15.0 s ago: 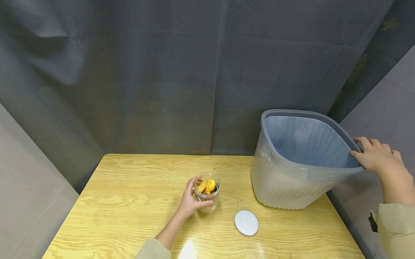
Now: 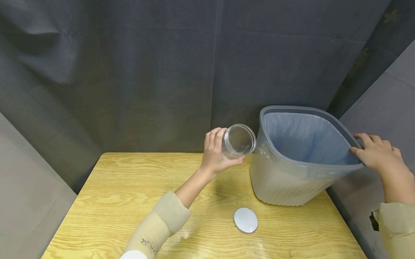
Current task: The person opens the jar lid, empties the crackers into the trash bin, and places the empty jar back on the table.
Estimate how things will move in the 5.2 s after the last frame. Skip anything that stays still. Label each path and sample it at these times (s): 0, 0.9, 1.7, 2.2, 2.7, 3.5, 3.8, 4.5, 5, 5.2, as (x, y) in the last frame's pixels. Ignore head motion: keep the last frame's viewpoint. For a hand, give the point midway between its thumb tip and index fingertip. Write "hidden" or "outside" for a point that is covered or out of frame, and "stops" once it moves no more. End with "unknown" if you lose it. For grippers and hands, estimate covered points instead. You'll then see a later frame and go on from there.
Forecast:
clear plastic jar: (237, 142) (224, 154) (213, 169) (206, 178) (202, 186) (199, 198) (197, 201) (198, 204) stops
left hand: (240, 144) (229, 155) (220, 169) (213, 178) (209, 185) (205, 197) (204, 199) stops

